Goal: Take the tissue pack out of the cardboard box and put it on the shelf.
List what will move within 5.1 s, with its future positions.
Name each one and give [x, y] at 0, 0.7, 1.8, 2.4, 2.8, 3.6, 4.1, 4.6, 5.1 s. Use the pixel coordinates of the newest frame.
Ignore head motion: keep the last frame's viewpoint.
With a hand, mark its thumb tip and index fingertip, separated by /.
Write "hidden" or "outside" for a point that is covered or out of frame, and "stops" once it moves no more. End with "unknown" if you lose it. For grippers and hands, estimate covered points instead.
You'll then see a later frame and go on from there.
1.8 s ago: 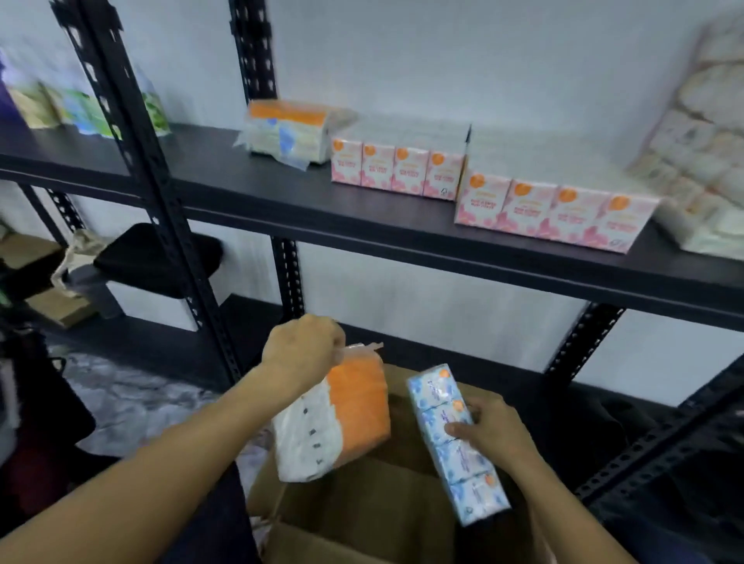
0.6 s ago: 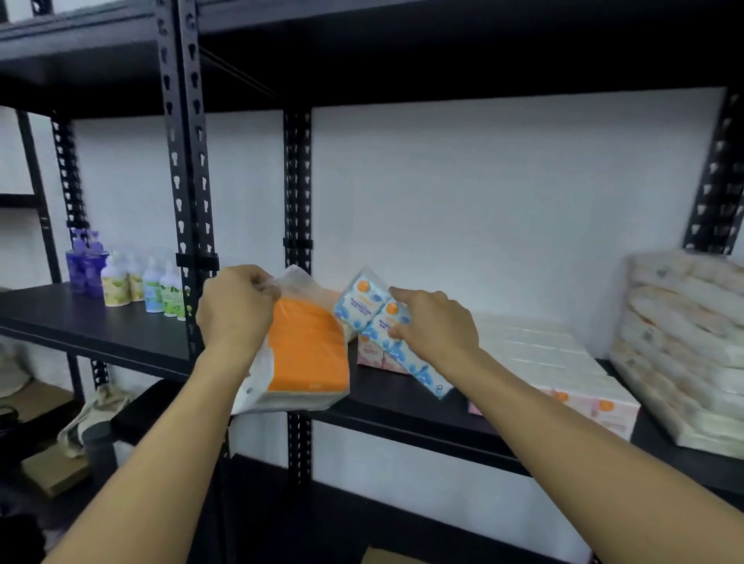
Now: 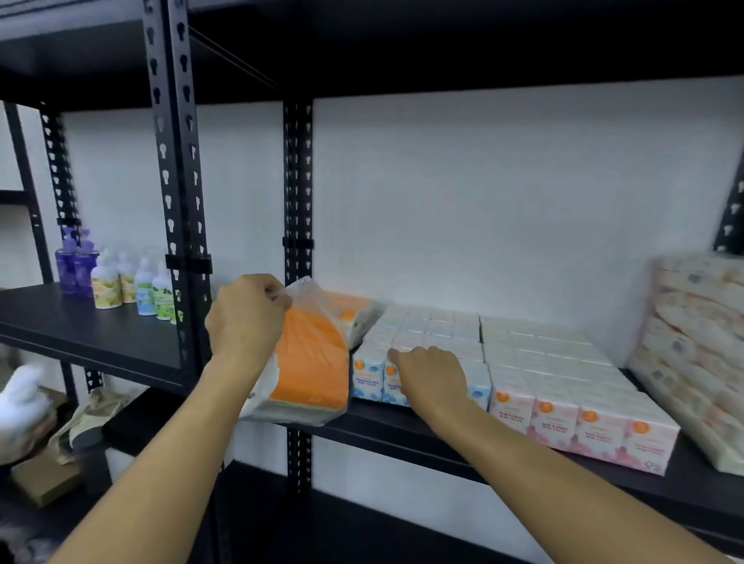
orange and white tissue pack: [302, 361] [299, 361] [351, 259] [341, 264] [336, 282] stops
left hand: [280, 292]/[285, 296] [268, 288]/[274, 294] [297, 254]/[302, 227] [329, 266]/[310, 239] [329, 286]/[303, 262] [272, 254]/[293, 255] [308, 291]/[301, 269] [303, 291]/[293, 265] [356, 273]/[347, 241]
right hand: [421, 376]/[402, 357] [382, 370]/[392, 331] [388, 245]/[380, 250] [378, 253]/[373, 251] [367, 267]/[363, 262] [347, 267]/[364, 254] [342, 295]/[357, 261] [338, 295]/[361, 256] [399, 281]/[417, 250]

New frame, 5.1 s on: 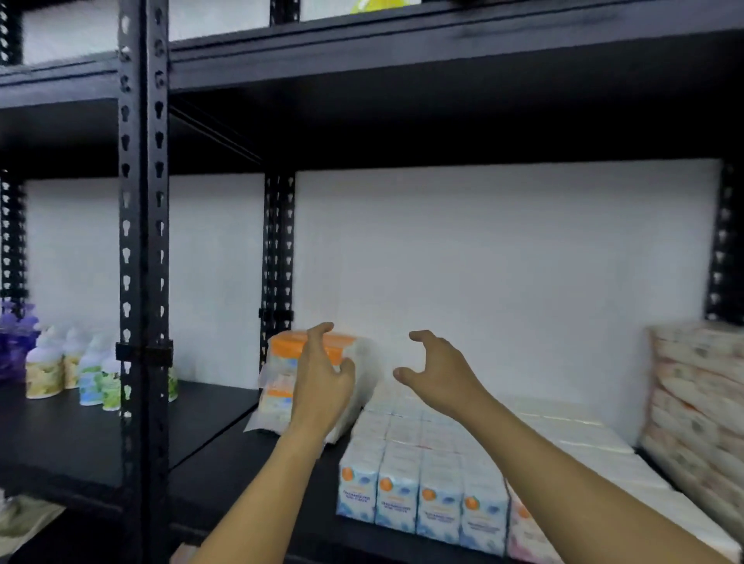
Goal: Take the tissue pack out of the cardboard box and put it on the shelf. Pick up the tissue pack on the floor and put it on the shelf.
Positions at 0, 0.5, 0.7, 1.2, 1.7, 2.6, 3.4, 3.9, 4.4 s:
left hand: [344, 359]/[334, 322] [693, 488]/[679, 434] outside outside outside unknown
right hand: [394, 368]/[411, 330] [738, 525]/[734, 456] outside unknown

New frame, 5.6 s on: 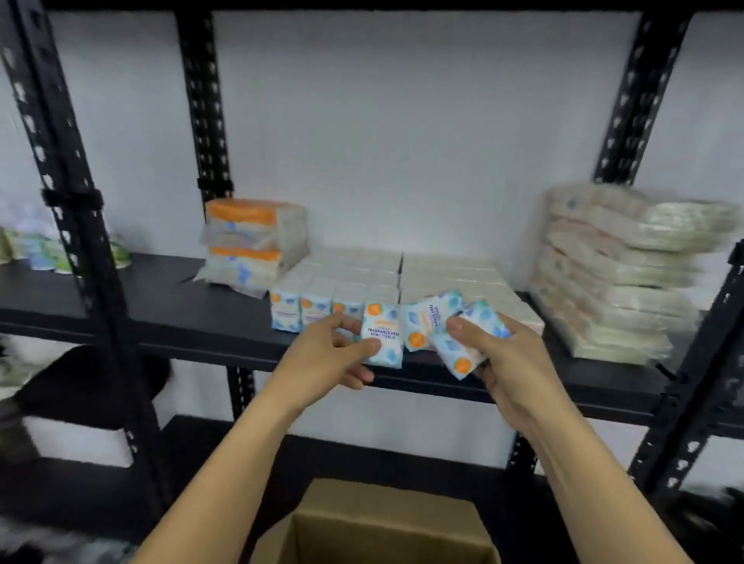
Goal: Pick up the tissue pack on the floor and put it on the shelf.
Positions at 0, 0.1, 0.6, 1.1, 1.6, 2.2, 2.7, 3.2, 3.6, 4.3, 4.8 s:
small blue tissue packet: [382, 335] [334, 310] [219, 278] [226, 289] [227, 297] [232, 294] stops
small blue tissue packet: [428, 320] [376, 292] [260, 244] [258, 277] [254, 296] [258, 301] stops
small blue tissue packet: [471, 340] [414, 306] [276, 237] [238, 263] [237, 273] [251, 270] [246, 260] [210, 261] [205, 304] stops
left hand: [379, 342]/[368, 331] [330, 316]/[321, 310] [211, 277]/[207, 279] [217, 281]/[215, 285] [218, 290]/[222, 290] [225, 298]/[224, 286] [201, 276]/[209, 267] [215, 272]/[213, 273] [185, 291]/[184, 305] [218, 307]/[195, 295] [223, 302]/[197, 292]
right hand: [450, 325]/[448, 315] [395, 295]/[396, 284] [258, 235]/[276, 227] [255, 279]/[233, 262] [252, 288]/[229, 280] [255, 287]/[239, 266] [241, 264]/[245, 240] [220, 300]/[208, 253] [248, 283]/[235, 269] [261, 307]/[230, 287] [264, 305]/[232, 287]

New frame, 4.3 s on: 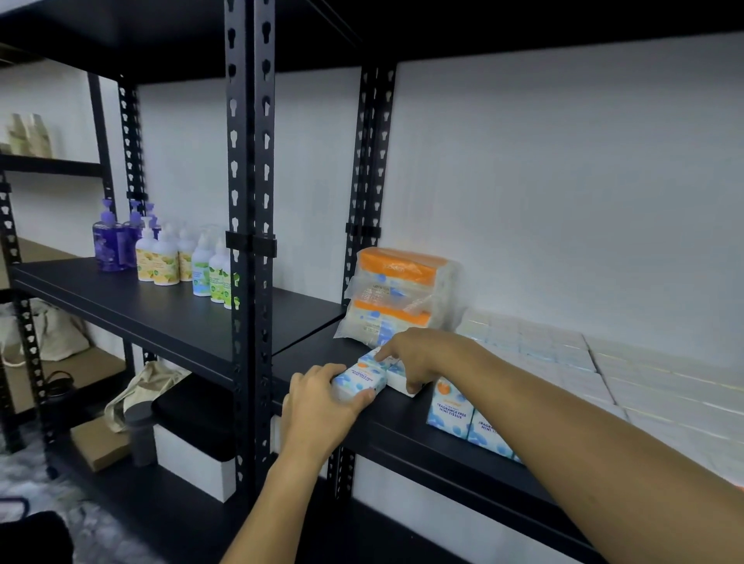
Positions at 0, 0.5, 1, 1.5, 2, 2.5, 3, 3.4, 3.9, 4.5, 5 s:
left hand: [370, 384]/[342, 361] [375, 378]/[344, 357] [372, 358]/[346, 344] [598, 413]/[585, 392] unknown
right hand: [413, 389]/[377, 354] [417, 386]/[378, 354] [409, 352]/[395, 322] [677, 415]/[654, 389] unknown

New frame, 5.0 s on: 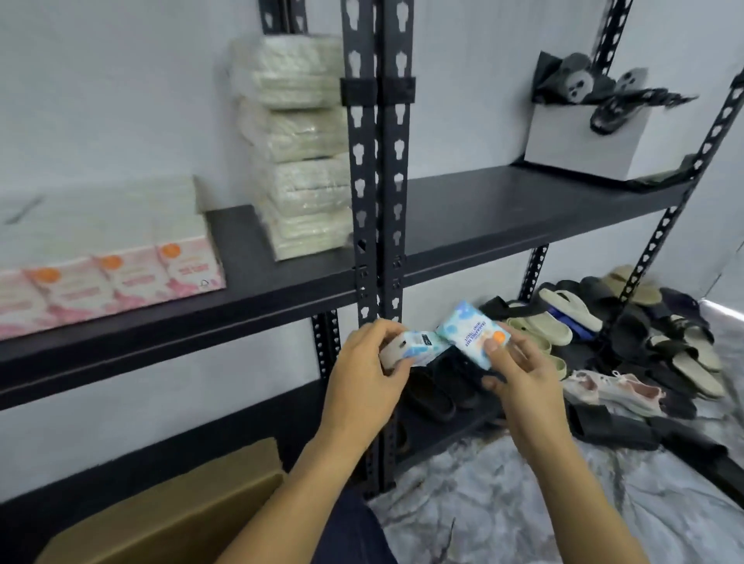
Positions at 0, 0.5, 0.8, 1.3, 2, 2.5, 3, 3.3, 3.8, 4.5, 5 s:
small blue tissue packet: [414, 349] outside outside outside outside outside outside outside outside outside outside
small blue tissue packet: [474, 335] [158, 203] outside outside outside outside outside outside outside outside outside
left hand: [412, 357]/[410, 336] outside outside outside outside outside outside outside outside outside outside
right hand: [487, 341]/[488, 326] [167, 207]/[186, 179] outside outside outside outside outside outside outside outside outside

